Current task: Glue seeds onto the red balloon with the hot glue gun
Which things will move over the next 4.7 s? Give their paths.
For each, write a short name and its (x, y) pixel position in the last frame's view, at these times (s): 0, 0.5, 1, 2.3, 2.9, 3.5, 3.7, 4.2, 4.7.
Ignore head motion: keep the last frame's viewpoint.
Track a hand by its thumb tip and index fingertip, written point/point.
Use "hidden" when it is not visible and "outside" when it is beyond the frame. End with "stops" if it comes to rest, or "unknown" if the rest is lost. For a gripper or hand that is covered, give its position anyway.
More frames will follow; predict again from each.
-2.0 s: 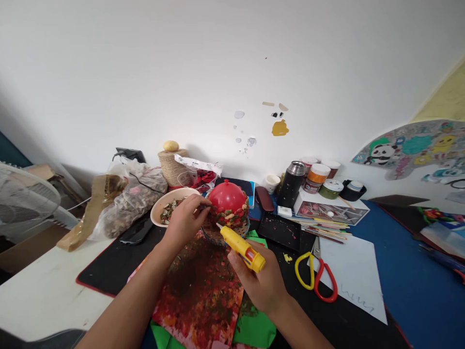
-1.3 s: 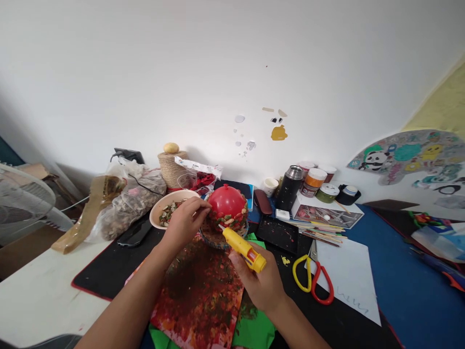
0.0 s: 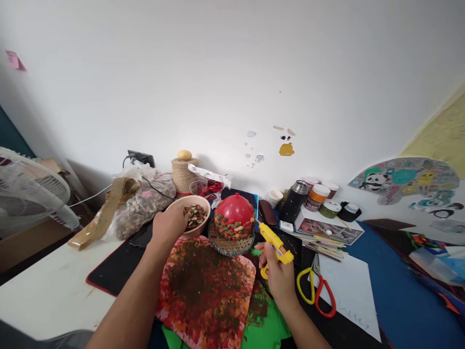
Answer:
yellow hot glue gun: (275, 243) (272, 245) (269, 248) (261, 254) (256, 258) (264, 254) (276, 244) (277, 243) (274, 245)
small seed: hidden hidden hidden hidden hidden hidden (242, 232) (261, 249) (260, 248)
left hand: (189, 210)/(187, 215) (194, 204)/(194, 211) (195, 205)/(198, 206) (190, 211)/(192, 214) (193, 209)/(193, 211) (213, 208)/(208, 208) (246, 233)/(237, 230) (268, 252)/(256, 248) (264, 251)/(259, 245)
right hand: (266, 243)/(256, 249) (263, 245)/(252, 251) (258, 249)/(250, 252) (251, 255)/(247, 263) (246, 259)/(244, 268) (254, 254)/(246, 261) (265, 244)/(254, 250) (262, 241)/(256, 246) (258, 243)/(255, 247)

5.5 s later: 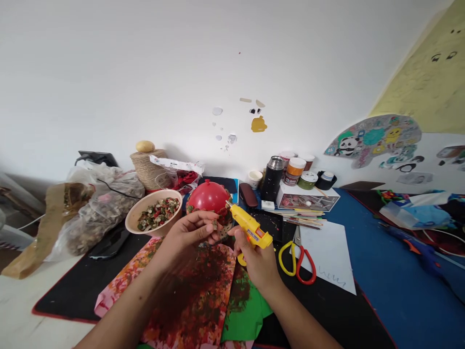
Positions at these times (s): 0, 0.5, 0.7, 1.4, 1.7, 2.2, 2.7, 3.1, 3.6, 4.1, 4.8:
yellow hot glue gun: (250, 227) (249, 229) (244, 232) (238, 238) stops
small seed: (218, 222) (209, 211) stops
left hand: (215, 227)/(217, 218) (206, 216)/(202, 210) (206, 216)/(202, 211) (212, 220)/(206, 215) (212, 220)/(207, 216) (213, 222)/(208, 216) (212, 221)/(207, 216) (211, 220)/(207, 215) (210, 219)/(205, 215) stops
right hand: (236, 229)/(229, 237) (237, 231)/(226, 242) (233, 235)/(223, 249) (224, 240)/(223, 258) (224, 240)/(224, 258) (224, 239)/(225, 259) stops

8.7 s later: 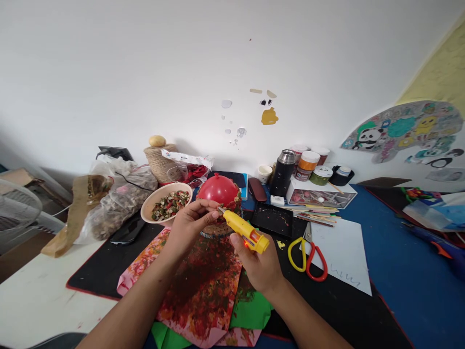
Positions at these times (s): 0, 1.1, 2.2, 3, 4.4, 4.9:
yellow hot glue gun: (246, 232) (247, 231) (260, 224) (271, 216) (260, 221) (261, 221)
left hand: (221, 213)/(218, 207) (221, 213)/(218, 210) (149, 181)/(138, 184) (227, 203)/(227, 202) (223, 199)/(223, 201) (224, 200)/(223, 202)
right hand: (232, 233)/(240, 253) (233, 231)/(237, 251) (246, 223)/(242, 240) (258, 215)/(249, 231) (247, 220)/(242, 237) (247, 221)/(241, 237)

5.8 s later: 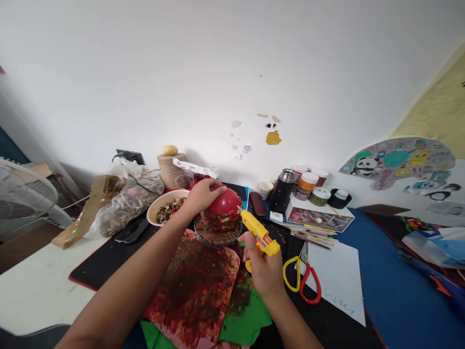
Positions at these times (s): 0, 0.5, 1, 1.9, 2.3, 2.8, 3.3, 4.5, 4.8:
yellow hot glue gun: (259, 234) (260, 234) (259, 234) (259, 235) (257, 237) (253, 240) (252, 241) (247, 244) (245, 246)
left hand: (226, 187)/(223, 189) (222, 184)/(220, 186) (223, 188)/(224, 192) (194, 174)/(191, 178) (178, 188)/(174, 200) (179, 204)/(184, 202) (174, 207)/(175, 206) (177, 211)/(181, 213) (182, 208)/(184, 211)
right hand: (246, 233)/(237, 240) (246, 232)/(239, 241) (245, 234)/(238, 241) (244, 235)/(238, 240) (242, 237)/(236, 241) (238, 241)/(234, 248) (237, 241)/(233, 248) (232, 243)/(230, 253) (231, 247)/(230, 256)

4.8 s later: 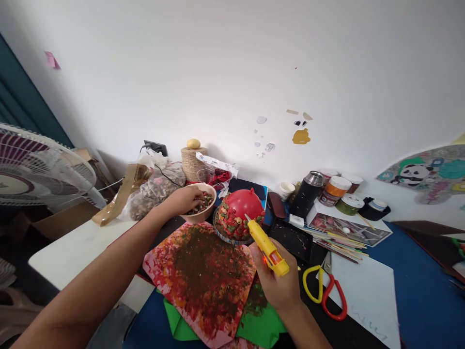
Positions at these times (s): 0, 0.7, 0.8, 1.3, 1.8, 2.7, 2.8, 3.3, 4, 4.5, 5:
yellow hot glue gun: (268, 247) (289, 236) (289, 235) (290, 233) (288, 236) (275, 242) stops
small seed: hidden (263, 230) (269, 234) (274, 238) (252, 215) (247, 210) stops
left hand: (202, 201)/(203, 204) (262, 231)/(259, 228) (271, 235)/(267, 232) (280, 241)/(276, 238) (256, 220)/(251, 213) (251, 216)/(244, 209) stops
right hand: (254, 246)/(251, 255) (275, 231)/(265, 245) (277, 230)/(270, 251) (277, 227)/(269, 242) (278, 232)/(262, 242) (263, 240)/(254, 257) (262, 240)/(254, 257) (263, 240)/(254, 261) (264, 239)/(257, 264) stops

